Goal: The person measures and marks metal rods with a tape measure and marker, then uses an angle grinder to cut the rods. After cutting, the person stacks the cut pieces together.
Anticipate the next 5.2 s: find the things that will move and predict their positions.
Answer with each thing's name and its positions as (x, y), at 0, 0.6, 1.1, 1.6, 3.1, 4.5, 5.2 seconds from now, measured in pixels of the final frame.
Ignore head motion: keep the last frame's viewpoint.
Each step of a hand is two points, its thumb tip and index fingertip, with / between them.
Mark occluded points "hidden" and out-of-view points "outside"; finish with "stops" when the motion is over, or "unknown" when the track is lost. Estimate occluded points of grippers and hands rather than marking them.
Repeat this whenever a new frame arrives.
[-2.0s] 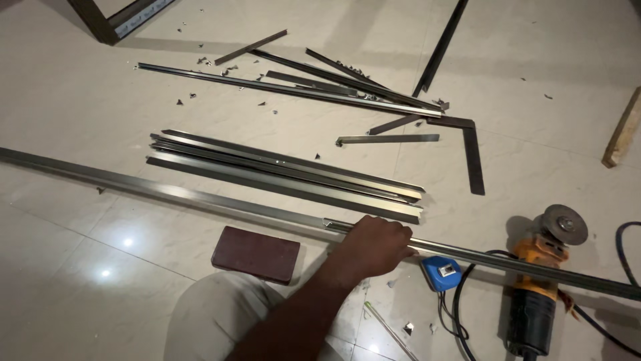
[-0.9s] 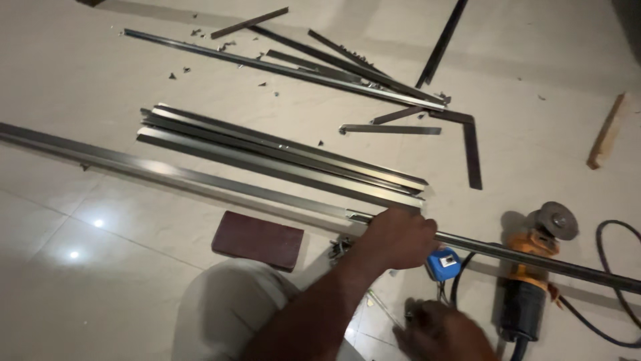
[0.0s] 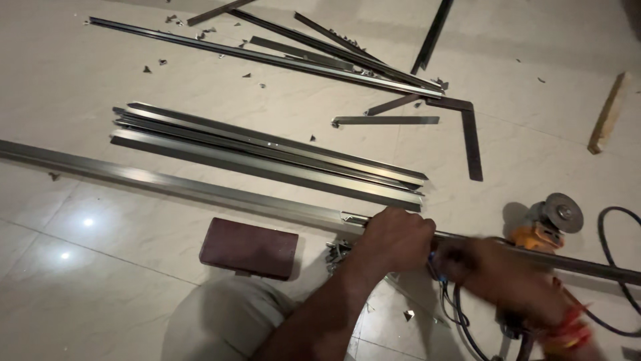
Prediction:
long metal rod: (311, 213) (324, 212) (327, 207) (340, 209) (348, 201) (346, 197) (346, 195)
short notched metal rod: (496, 249) (498, 245) (492, 240) (512, 243) (534, 242) (525, 239) (521, 239)
green-tipped marker pen: (427, 305) (466, 268) (392, 327) hidden (406, 180) (401, 184) (395, 182)
left hand: (428, 245)/(419, 239) (447, 246)/(434, 242) (449, 241)/(430, 236) (469, 245)/(448, 240) (487, 235)/(481, 223) (481, 233)/(477, 217) (489, 234)/(485, 222)
right hand: (439, 268)/(437, 259) (488, 274)/(485, 270) (426, 304)/(418, 298) (470, 307)/(461, 293) (397, 199)/(398, 196) (394, 195)/(393, 190) (390, 197)/(388, 190)

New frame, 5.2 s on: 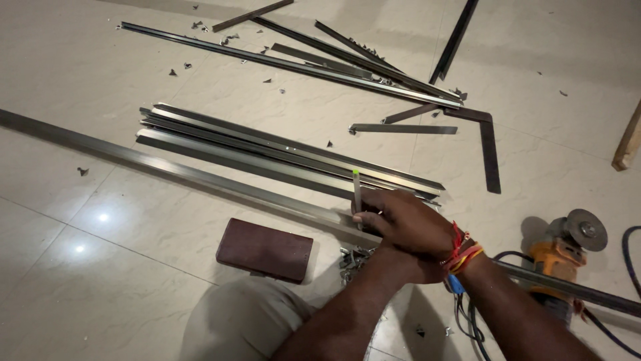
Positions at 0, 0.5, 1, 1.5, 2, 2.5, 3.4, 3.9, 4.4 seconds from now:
long metal rod: (311, 211) (318, 209) (327, 211) (337, 214) (363, 226) (395, 240) (409, 245) (390, 235) (471, 270)
short notched metal rod: (521, 274) (527, 274) (535, 278) (540, 278) (548, 281) (581, 297) (572, 202) (415, 198) (400, 248)
green-tipped marker pen: (358, 198) (368, 195) (379, 196) (396, 193) (597, 283) hidden hidden (448, 179) outside
left hand: (480, 266)/(477, 248) (481, 267)/(479, 252) (488, 269)/(486, 252) (483, 270)/(473, 257) (497, 282)/(471, 267) (499, 283)/(507, 280) (533, 296)/(536, 291) (527, 283)/(527, 280) (573, 312)/(576, 303)
right hand: (356, 216)/(356, 206) (365, 213)/(363, 203) (377, 214)/(379, 208) (396, 202)/(395, 198) (590, 308)/(593, 279) outside outside (467, 190)/(459, 173) outside

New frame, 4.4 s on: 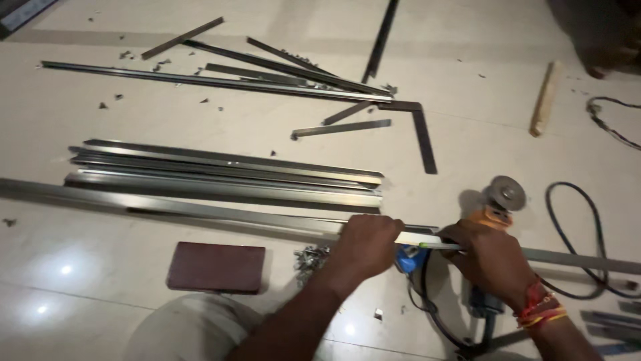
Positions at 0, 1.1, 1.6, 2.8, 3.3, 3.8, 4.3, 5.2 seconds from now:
long metal rod: (316, 228) (399, 233) (393, 217) (383, 206) (395, 195) (398, 191) (393, 270) (403, 297)
short notched metal rod: (285, 219) (285, 219) (282, 225) (218, 208) stops
green-tipped marker pen: (446, 246) (414, 356) stops
blue tape measure: (410, 258) (438, 271) (406, 293) stops
orange and black angle grinder: (488, 251) (488, 251) (488, 251) (522, 263) (541, 256) (613, 289) outside outside
left hand: (390, 243)/(392, 236) (409, 246)/(407, 229) (404, 231)/(397, 211) (400, 218)/(392, 200) (411, 204)/(403, 189) (399, 203)/(393, 187) (414, 288)/(412, 271) (468, 316)/(462, 280)
right hand: (445, 255)/(441, 232) (460, 323)/(453, 301) (430, 276)/(432, 264) (504, 271)/(515, 273) (555, 240)/(522, 243) (626, 277)/(612, 272) outside outside

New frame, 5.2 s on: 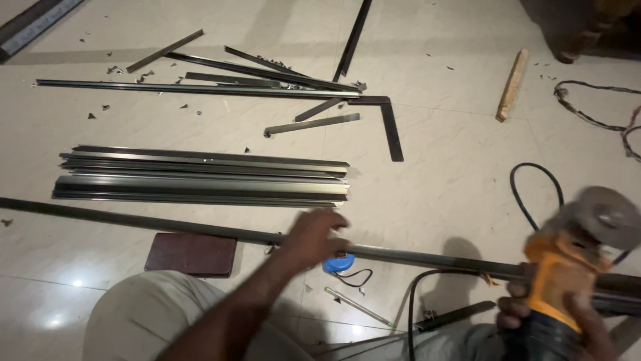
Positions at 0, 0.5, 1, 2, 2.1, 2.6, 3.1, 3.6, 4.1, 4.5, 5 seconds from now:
long metal rod: (316, 245) (307, 244) (307, 244) (297, 220) (295, 219) (309, 238) (281, 237) (270, 229) (263, 231) (259, 228) (258, 225)
orange and black angle grinder: (559, 286) (488, 272) (476, 269) (468, 265) (469, 264) (463, 279) (455, 263) (405, 266) (388, 267) (384, 262) (384, 260)
left hand: (355, 251)/(354, 226) outside/(488, 314) (417, 360)/(438, 281) (339, 236)/(321, 199) (334, 232)/(316, 201) (338, 246)/(322, 230) (331, 253)/(320, 240) (325, 245)/(314, 231) (318, 245)/(308, 231) stops
right hand: (568, 295)/(533, 272) (493, 263)/(458, 264) (482, 258)/(454, 261) (471, 262)/(448, 260) (468, 263)/(446, 260) (461, 277)/(444, 280) (444, 287)/(467, 262) (390, 281)/(412, 263) (373, 280)/(393, 264) (369, 277)/(391, 261) (369, 276)/(391, 260)

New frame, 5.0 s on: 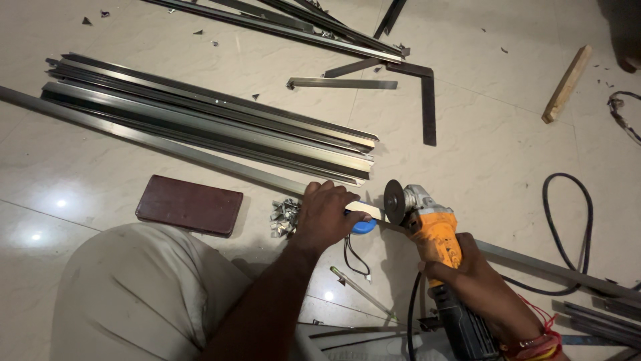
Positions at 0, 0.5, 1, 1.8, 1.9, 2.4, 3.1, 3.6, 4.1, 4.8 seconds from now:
orange and black angle grinder: (442, 253) (442, 251) (451, 243) stops
right hand: (423, 264)/(439, 251) (423, 262)/(442, 250) (434, 256)/(450, 242) (432, 254)/(450, 238) (432, 253)/(451, 238) stops

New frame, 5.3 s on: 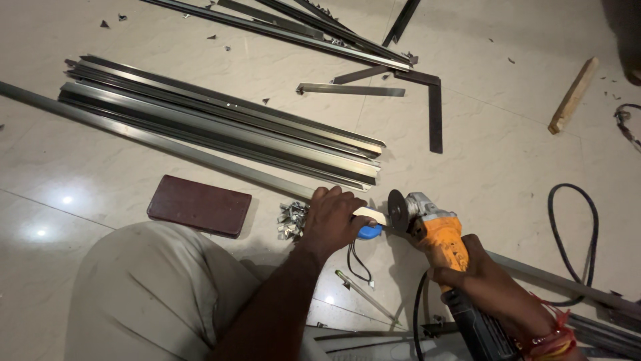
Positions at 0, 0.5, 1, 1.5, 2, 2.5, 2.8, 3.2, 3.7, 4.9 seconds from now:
long metal rod: (306, 195) (302, 193) (298, 191) (195, 156) (168, 140) stops
short plain metal rod: hidden hidden hidden (528, 281) (564, 285) (517, 238) (422, 116) (185, 160) (206, 166) (195, 166)
orange and black angle grinder: (448, 256) (447, 257) (446, 260) (466, 262) (544, 287) (558, 297) (570, 294) (510, 282) (454, 286) (442, 287)
left hand: (374, 222)/(364, 209) (374, 222)/(363, 210) (373, 223)/(364, 210) (374, 225)/(365, 207) (410, 229)/(413, 221) (412, 239)/(414, 232) (382, 180)/(377, 173) (326, 174)/(324, 176) (334, 203)/(318, 210) (314, 192)/(333, 173)
right hand: (431, 270)/(449, 254) (428, 271)/(450, 256) (428, 276)/(448, 261) (454, 268)/(469, 264) (544, 276)/(525, 273) (567, 285)/(538, 281) (577, 286)/(548, 280) (510, 275)/(492, 270) (449, 278)/(436, 284) (439, 286)/(429, 277)

